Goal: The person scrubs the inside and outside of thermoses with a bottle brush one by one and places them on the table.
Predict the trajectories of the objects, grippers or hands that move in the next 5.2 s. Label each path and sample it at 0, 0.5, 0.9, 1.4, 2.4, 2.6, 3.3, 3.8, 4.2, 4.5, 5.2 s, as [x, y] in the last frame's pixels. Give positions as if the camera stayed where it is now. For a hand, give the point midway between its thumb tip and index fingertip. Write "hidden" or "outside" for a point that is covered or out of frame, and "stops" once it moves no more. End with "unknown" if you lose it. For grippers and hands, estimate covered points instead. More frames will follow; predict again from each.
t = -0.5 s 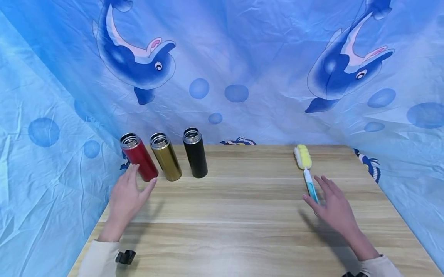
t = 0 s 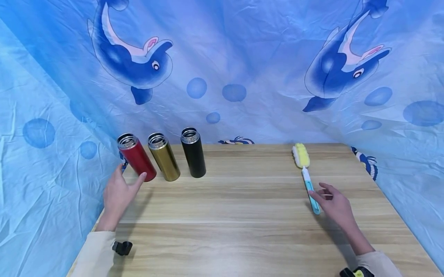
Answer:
red thermos: [137, 158] [137, 158] [137, 157] [137, 158] [137, 158] [137, 159] [128, 166] [131, 170] [136, 172] [144, 174] [167, 176]
yellow sponge bottle brush with teal handle: [306, 175] [306, 175] [306, 175] [304, 175] [306, 171] [307, 167] [311, 159] [307, 165] [311, 161] [313, 159] [315, 161]
left hand: [125, 169] [126, 162] [129, 160] [130, 158] [130, 158] [130, 160] [123, 169] [124, 173] [129, 175] [138, 176] [162, 179]
right hand: [314, 189] [312, 191] [311, 193] [310, 198] [315, 193] [318, 189] [325, 179] [329, 177] [333, 173] [340, 167] [342, 157]

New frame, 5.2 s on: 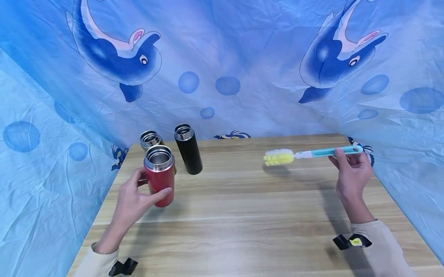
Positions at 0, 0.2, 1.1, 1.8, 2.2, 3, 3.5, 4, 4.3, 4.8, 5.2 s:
red thermos: [160, 176] [169, 175] [208, 174] [221, 175] [223, 174] [221, 175] stops
yellow sponge bottle brush with teal handle: [312, 154] [314, 154] [311, 150] [310, 136] [311, 126] [301, 127] [292, 133] [288, 136] [282, 141] [275, 146] [268, 151]
left hand: [156, 179] [164, 178] [204, 176] [217, 177] [219, 177] [217, 179] [214, 181] stops
right hand: [339, 149] [337, 146] [334, 130] [339, 113] [344, 99] [342, 100] [329, 109] [322, 114] [316, 120] [308, 125] [300, 129]

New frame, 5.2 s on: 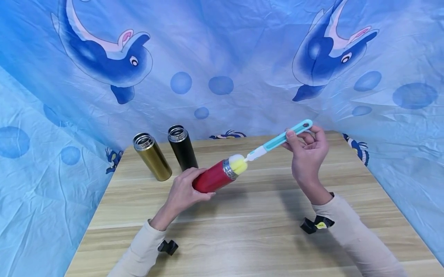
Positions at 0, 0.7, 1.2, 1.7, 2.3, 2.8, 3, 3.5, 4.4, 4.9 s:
yellow sponge bottle brush with teal handle: [261, 151] [253, 154] [235, 165] [234, 165] [227, 169] [226, 170] [227, 169] [234, 165] [231, 167] [224, 171]
right hand: [292, 128] [284, 133] [263, 144] [260, 143] [253, 152] [250, 152] [253, 151] [262, 144] [259, 148] [250, 154]

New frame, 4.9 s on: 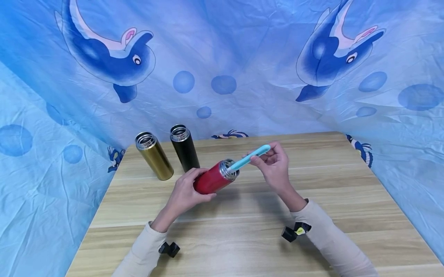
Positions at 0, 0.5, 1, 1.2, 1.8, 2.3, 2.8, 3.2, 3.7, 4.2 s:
red thermos: [216, 178] [216, 178] [216, 179] [215, 179] [213, 180] [211, 180] [208, 182] [206, 183] stops
yellow sponge bottle brush with teal handle: [227, 172] [227, 170] [236, 165] [238, 165] [240, 164] [243, 163] [250, 160] [256, 158] [258, 157] [264, 155]
left hand: [208, 184] [208, 185] [207, 186] [205, 187] [203, 188] [201, 189] [200, 190] [198, 189] stops
right hand: [253, 155] [252, 153] [264, 146] [266, 145] [270, 146] [275, 143] [283, 141] [291, 139] [294, 138] [301, 136]

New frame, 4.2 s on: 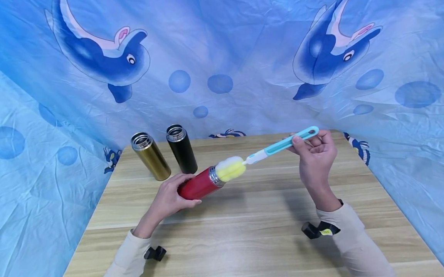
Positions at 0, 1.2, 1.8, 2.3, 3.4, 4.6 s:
yellow sponge bottle brush with teal handle: [261, 155] [267, 158] [262, 151] [264, 146] [273, 158] [278, 158]
right hand: [298, 136] [303, 137] [299, 134] [300, 133] [307, 145] [316, 143]

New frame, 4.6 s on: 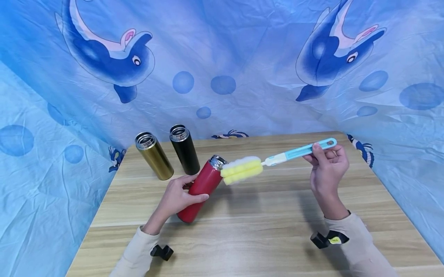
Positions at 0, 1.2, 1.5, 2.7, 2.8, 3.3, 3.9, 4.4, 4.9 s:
red thermos: [202, 189] [217, 191] [219, 192] [217, 185] [216, 184] [215, 181] [215, 179] [217, 182] [217, 186]
yellow sponge bottle brush with teal handle: [280, 158] [273, 146] [265, 145] [259, 159] [259, 160] [259, 174] [260, 186] [261, 174] [260, 162]
left hand: [200, 186] [208, 185] [210, 186] [207, 182] stops
right hand: [318, 144] [312, 140] [302, 138] [294, 151] [294, 153] [293, 161] [293, 168] [294, 161] [293, 151]

